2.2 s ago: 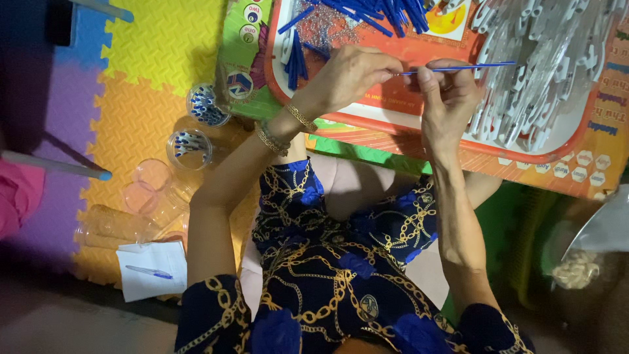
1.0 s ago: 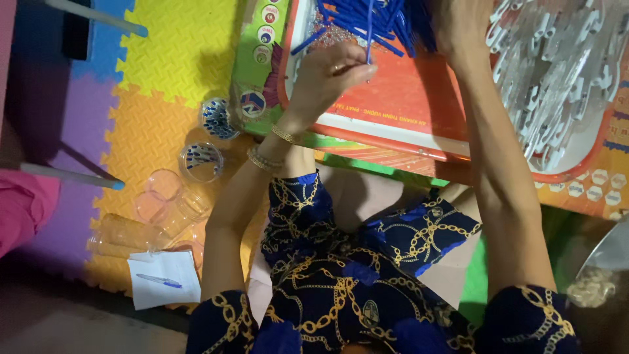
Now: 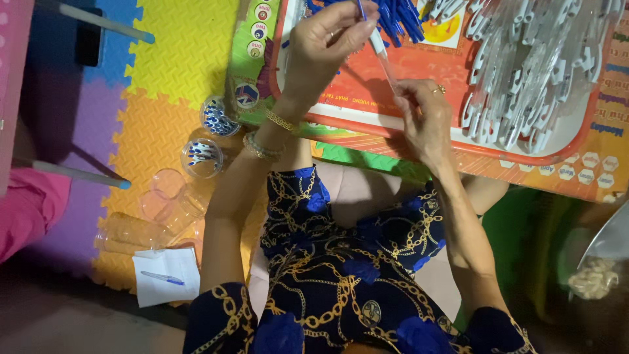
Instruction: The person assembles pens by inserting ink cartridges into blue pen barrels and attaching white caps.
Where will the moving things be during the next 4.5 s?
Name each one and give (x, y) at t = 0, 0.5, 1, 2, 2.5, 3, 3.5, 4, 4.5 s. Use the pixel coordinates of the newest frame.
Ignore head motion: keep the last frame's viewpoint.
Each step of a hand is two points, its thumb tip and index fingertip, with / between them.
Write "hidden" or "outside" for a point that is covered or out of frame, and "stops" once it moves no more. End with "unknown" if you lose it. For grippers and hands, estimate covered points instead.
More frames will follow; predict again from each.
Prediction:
clear pen barrel with white clip: (384, 59) (349, 53) (365, 53) (401, 98) (402, 101) (403, 99) (405, 103) (407, 107) (404, 108)
blue plastic pen insert tube: hidden hidden (395, 50) (467, 76) (463, 83) (467, 85) (468, 91) (470, 94) (461, 99)
left hand: (370, 26)/(375, 14) (346, 32)/(353, 5) (386, 56)/(387, 37) (413, 106)/(427, 83) (408, 108)/(423, 83) (406, 106)/(423, 87) (407, 113)/(422, 95) (405, 115)/(417, 103) (401, 117)/(411, 106)
right hand: (399, 96)/(397, 87) (382, 42)/(383, 36) (403, 69)/(402, 61) (502, 62)/(513, 59) (499, 70)/(514, 75) (507, 72)/(522, 78) (506, 79)/(521, 87) (503, 85)/(516, 93) (490, 94)/(504, 98)

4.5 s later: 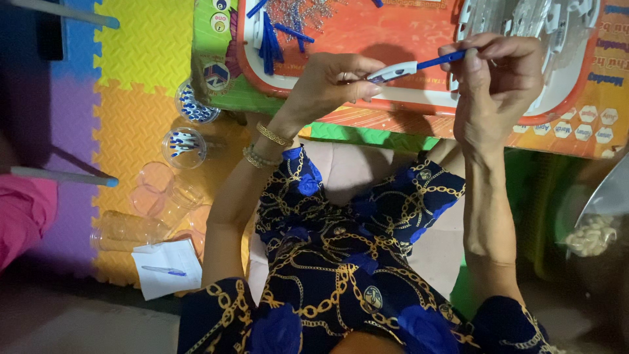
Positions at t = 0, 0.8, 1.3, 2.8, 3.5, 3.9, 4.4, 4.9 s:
clear pen barrel with white clip: (381, 76) (382, 86) (375, 80) (371, 93) (370, 96) stops
blue plastic pen insert tube: (442, 59) (416, 76) (413, 65) (406, 79) (401, 84) (416, 84) stops
left hand: (379, 86)/(389, 73) (384, 94)/(392, 78) (381, 91)/(385, 74) (378, 107)/(380, 86) (376, 110)/(377, 91) stops
right hand: (473, 51)/(490, 54) (426, 74)/(433, 70) (428, 69)/(439, 56) (411, 74)/(435, 62) (409, 81)/(421, 72) (432, 71)/(458, 71) (434, 75)/(454, 74) (430, 83)/(447, 81)

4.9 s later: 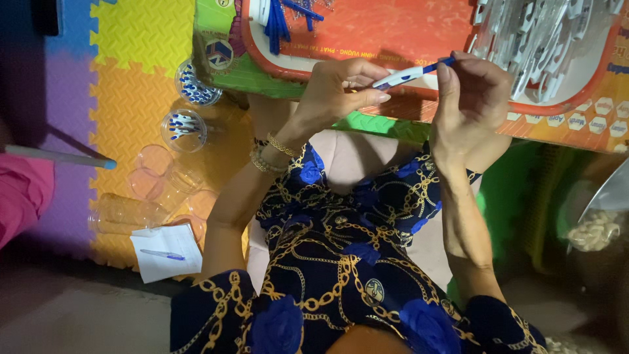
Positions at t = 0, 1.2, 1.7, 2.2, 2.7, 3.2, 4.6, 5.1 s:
clear pen barrel with white clip: (383, 84) (122, 105) (175, 131) hidden hidden hidden hidden hidden
left hand: (389, 97)/(392, 77) (114, 92)/(88, 98) (165, 133)/(160, 127) (295, 14)/(303, 12) outside outside (363, 10)/(366, 3) (385, 38)/(385, 25)
right hand: (448, 67)/(467, 65) (485, 18)/(487, 15) unknown

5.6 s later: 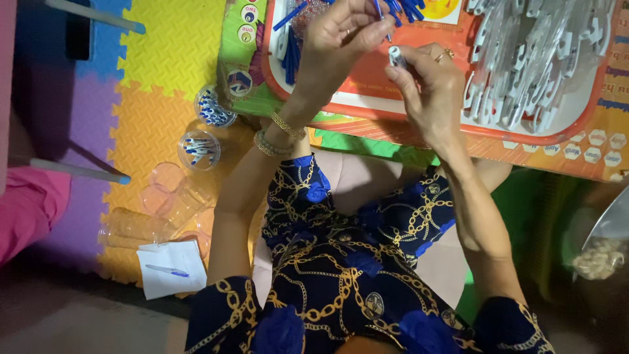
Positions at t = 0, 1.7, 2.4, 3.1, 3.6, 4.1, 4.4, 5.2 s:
clear pen barrel with white clip: (401, 62) (373, 43) (390, 57) (395, 75) (391, 86) (386, 88) stops
blue plastic pen insert tube: hidden hidden (417, 59) (479, 54) (464, 57) (446, 71) (444, 73) (429, 76)
left hand: (387, 27)/(385, 18) (371, 36)/(369, 10) (415, 62)/(416, 37) (402, 86)/(416, 61) (407, 97)/(414, 72) (400, 98)/(407, 74) (399, 100)/(408, 77) (391, 98)/(400, 79)

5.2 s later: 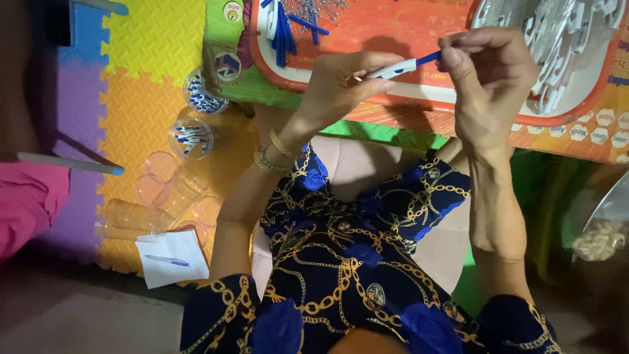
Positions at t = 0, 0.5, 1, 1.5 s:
clear pen barrel with white clip: (381, 74) (378, 72) (378, 78) (377, 92)
blue plastic pen insert tube: (431, 57) (420, 52) (411, 53) (416, 62)
right hand: (447, 45)/(462, 42) (435, 48)/(446, 43) (419, 45)/(435, 40) (424, 52)/(457, 34)

